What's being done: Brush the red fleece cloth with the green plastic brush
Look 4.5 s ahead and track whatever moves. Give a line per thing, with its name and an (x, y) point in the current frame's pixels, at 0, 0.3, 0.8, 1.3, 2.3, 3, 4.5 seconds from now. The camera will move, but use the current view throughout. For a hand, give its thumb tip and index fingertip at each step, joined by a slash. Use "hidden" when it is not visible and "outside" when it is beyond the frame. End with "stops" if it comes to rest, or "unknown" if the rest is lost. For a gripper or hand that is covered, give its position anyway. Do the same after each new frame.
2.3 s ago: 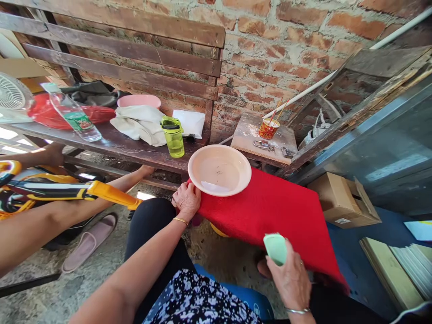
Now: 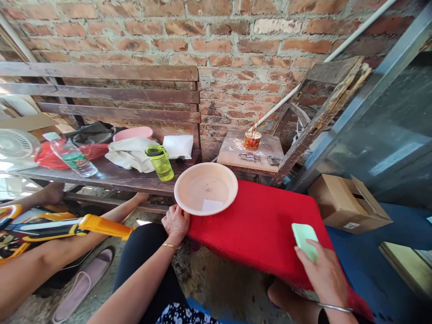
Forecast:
green plastic brush: (306, 241) (226, 231) (300, 225) (256, 215) (296, 215) (248, 191) (349, 236)
right hand: (299, 246)/(304, 241) (228, 243)/(227, 235) (300, 234)/(301, 226) (260, 225)/(259, 218) (298, 224)/(297, 219) (249, 199)/(250, 194) (347, 236)/(348, 237)

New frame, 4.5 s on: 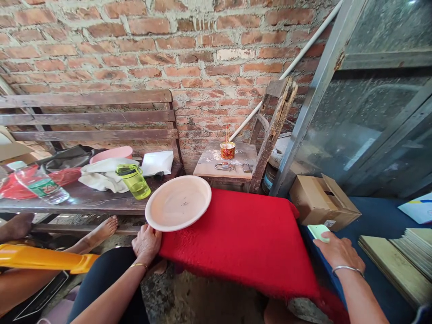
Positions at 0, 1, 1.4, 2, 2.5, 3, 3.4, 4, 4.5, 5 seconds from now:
green plastic brush: (320, 234) (281, 243) (264, 225) (311, 228) (255, 235) (324, 253) (322, 253) (224, 243) (215, 251) (260, 262)
right hand: (317, 234)/(321, 235) (289, 263)/(277, 236) (263, 237)/(260, 223) (302, 227)/(308, 224) (254, 244)/(253, 232) (316, 251)/(321, 250) (314, 249)/(320, 247) (223, 255)/(222, 241) (212, 262)/(214, 250) (251, 270)/(260, 260)

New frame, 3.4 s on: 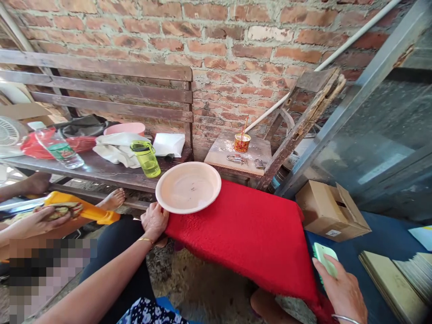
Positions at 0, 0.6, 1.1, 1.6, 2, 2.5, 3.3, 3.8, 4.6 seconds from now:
green plastic brush: (326, 261) (229, 234) (219, 239) (262, 258) (247, 257) (334, 299) (330, 295) (323, 292) (318, 278)
right hand: (319, 256)/(324, 255) (227, 245)/(227, 231) (216, 249)/(218, 238) (253, 264)/(262, 255) (241, 265)/(247, 255) (317, 293)/(328, 288) (317, 289)/(328, 291) (313, 287)/(324, 287) (302, 274)/(313, 272)

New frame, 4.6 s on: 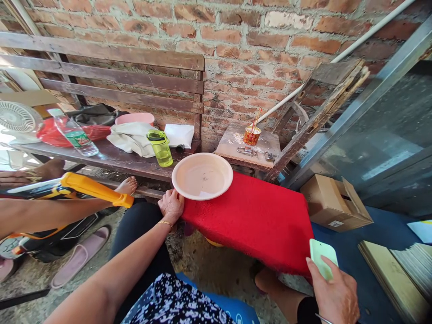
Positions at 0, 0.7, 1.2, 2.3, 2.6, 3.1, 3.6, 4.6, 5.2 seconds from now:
green plastic brush: (324, 259) (258, 215) (239, 214) (308, 222) (292, 221) (286, 223) (280, 226) (282, 245) (244, 179)
left hand: (180, 194)/(179, 193) (180, 195)/(179, 194) (180, 195)/(179, 194) (179, 196)/(178, 194) (177, 197)/(176, 197) (176, 198)/(174, 198) (194, 227)/(198, 223) (277, 254)/(277, 231) (247, 185)/(241, 180)
right hand: (311, 255)/(319, 255) (255, 221)/(258, 216) (239, 220)/(240, 213) (300, 223)/(304, 222) (290, 225)/(291, 223) (282, 230)/(282, 222) (284, 237)/(279, 226) (288, 253)/(283, 240) (298, 237)/(305, 235)

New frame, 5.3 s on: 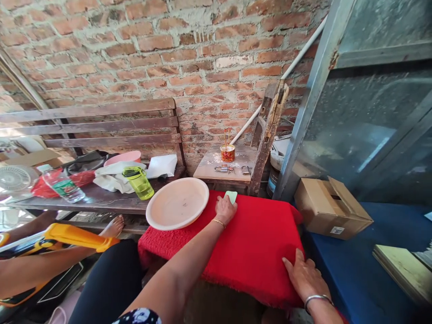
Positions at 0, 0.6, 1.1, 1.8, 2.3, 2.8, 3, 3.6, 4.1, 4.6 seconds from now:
green plastic brush: (230, 198) (245, 204) (271, 219) (236, 216) (258, 217) (251, 231) (290, 242) (223, 232) (267, 242) (206, 241)
left hand: (234, 203)/(228, 199) (252, 210)/(243, 205) (278, 228)/(267, 217) (242, 225)/(235, 217) (263, 227)/(254, 217) (256, 243)/(249, 228) (297, 258)/(283, 237) (225, 241)/(221, 228) (273, 260)/(262, 237) (207, 249)/(205, 237)
right hand: (288, 256)/(298, 252) (288, 256)/(298, 253) (289, 256)/(298, 253) (289, 256)/(299, 252) (289, 257)/(298, 253) (289, 257)/(299, 253) (297, 259)/(297, 258) (288, 256)/(299, 254) stops

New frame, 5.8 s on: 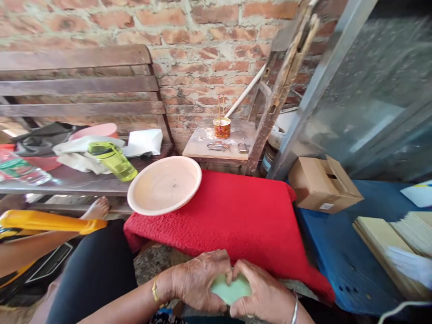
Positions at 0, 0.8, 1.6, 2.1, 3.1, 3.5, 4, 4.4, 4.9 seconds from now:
green plastic brush: (231, 288) (226, 278) (217, 240) (252, 240) (312, 256) (245, 247) (251, 233) (231, 225) (244, 219)
left hand: (227, 308)/(233, 287) (192, 231)/(200, 218) (194, 229)/(203, 215) (195, 227)/(203, 215) stops
right hand: (231, 320)/(232, 283) (237, 301)/(232, 282) (214, 250)/(216, 242) (246, 248)/(253, 236) (295, 254)/(307, 250) (242, 256)/(246, 244) (246, 242)/(250, 233) (229, 235)/(230, 226) (240, 227)/(245, 220)

